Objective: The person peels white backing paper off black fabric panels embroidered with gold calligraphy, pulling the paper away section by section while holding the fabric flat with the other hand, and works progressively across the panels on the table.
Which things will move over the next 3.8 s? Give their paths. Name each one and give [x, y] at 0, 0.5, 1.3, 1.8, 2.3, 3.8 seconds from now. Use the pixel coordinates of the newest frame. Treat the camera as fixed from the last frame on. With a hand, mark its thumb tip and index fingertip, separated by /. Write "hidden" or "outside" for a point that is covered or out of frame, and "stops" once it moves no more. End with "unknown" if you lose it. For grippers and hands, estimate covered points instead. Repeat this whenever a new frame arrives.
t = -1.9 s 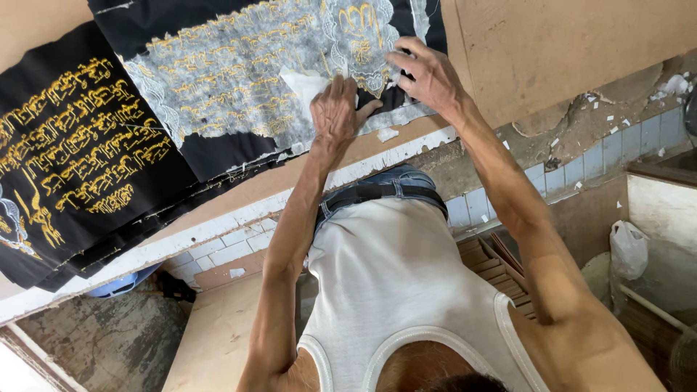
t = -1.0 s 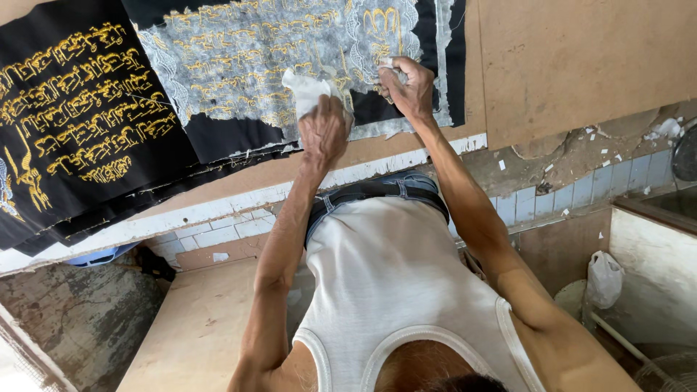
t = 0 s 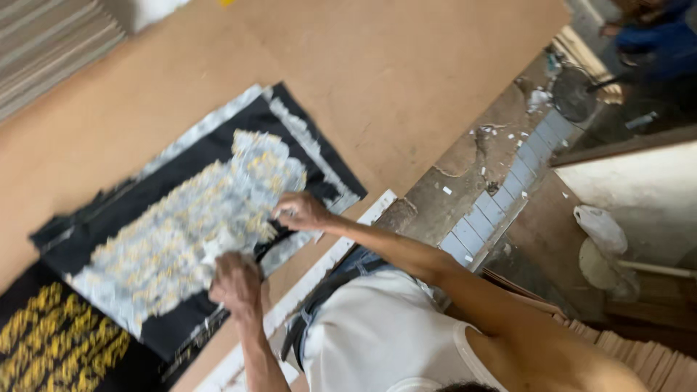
torn piece of white backing paper: [221, 250] [224, 240] [206, 253] [155, 307] [208, 287] hidden
left hand: [241, 255]/[235, 256] [261, 250]/[250, 251] [267, 243]/[243, 254] [178, 307]/[164, 312] [256, 263]/[245, 270] [333, 225]/[316, 215]
right hand: [281, 218]/[275, 214] [278, 217]/[272, 214] [292, 209]/[286, 209] [293, 207]/[288, 207] [294, 206]/[289, 207] [323, 221]/[305, 236]

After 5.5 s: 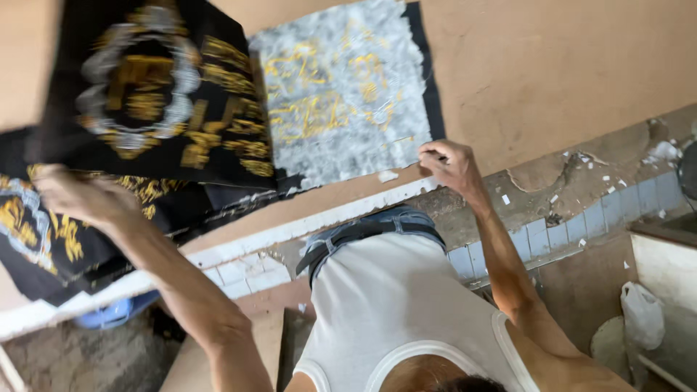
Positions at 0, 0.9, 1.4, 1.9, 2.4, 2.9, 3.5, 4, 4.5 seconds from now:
black fabric panel with gold calligraphy: [163, 98] [96, 188] stops
crumpled wad of white backing paper: hidden hidden hidden hidden [401, 31] [385, 40] [402, 61] [427, 122] [428, 117]
left hand: [46, 167]/[40, 174] [296, 101]/[226, 42] [309, 121]/[248, 63] [326, 110]/[278, 54] [348, 103]/[308, 49] [386, 96]/[357, 29] [385, 57]/[384, 31] [385, 47]/[389, 24] [385, 47]/[384, 22]
right hand: [423, 157]/[422, 151] [260, 59]/[243, 54] [293, 74]/[303, 73] [343, 52]/[324, 42] [408, 52]/[401, 49] [381, 27]/[371, 24] [410, 72]/[400, 54] [403, 102]/[402, 100] [409, 79]/[413, 70]

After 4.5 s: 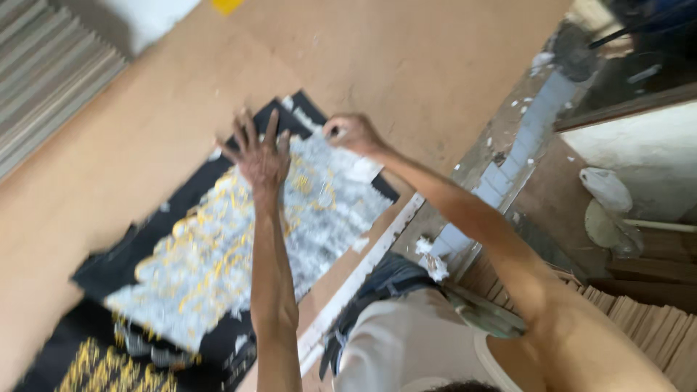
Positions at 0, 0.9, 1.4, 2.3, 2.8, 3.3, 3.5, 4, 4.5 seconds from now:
crumpled wad of white backing paper: [359, 166] [379, 173] [376, 173] [396, 232] [343, 171] [336, 178] [333, 179] [321, 171] [319, 173]
right hand: [325, 145]/[324, 135] [344, 173]/[342, 163] [344, 167]/[336, 162] [407, 237]/[403, 231] [349, 134]/[354, 126] [340, 150]/[334, 145] [337, 153]/[328, 148] [316, 159]/[308, 155] [315, 156]/[303, 159]

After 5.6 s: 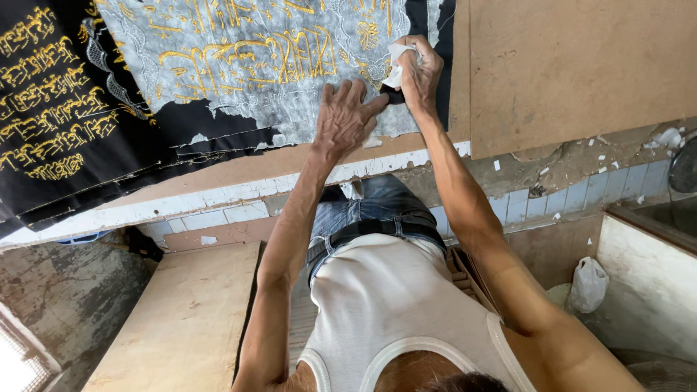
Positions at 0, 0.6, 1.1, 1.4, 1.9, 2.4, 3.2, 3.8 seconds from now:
crumpled wad of white backing paper: [399, 63] [386, 66] [392, 64] [394, 65] [396, 60] [400, 58] [334, 88] hidden
torn strip of white backing paper: hidden [364, 91] [324, 98] [305, 80] [260, 86] [211, 113] hidden hidden
left hand: [371, 114]/[375, 98] [364, 83]/[361, 76] [318, 82]/[305, 72] [318, 88]/[310, 88] [282, 101]/[264, 97] [206, 111]/[203, 115] [344, 114]/[333, 97] [264, 122]/[238, 92]
right hand: [405, 48]/[395, 44] [395, 53]/[388, 49] [401, 56]/[393, 49] [404, 57]/[397, 50] [407, 53]/[399, 47] [409, 54]/[401, 49] [343, 85]/[332, 75] [283, 112]/[269, 104]

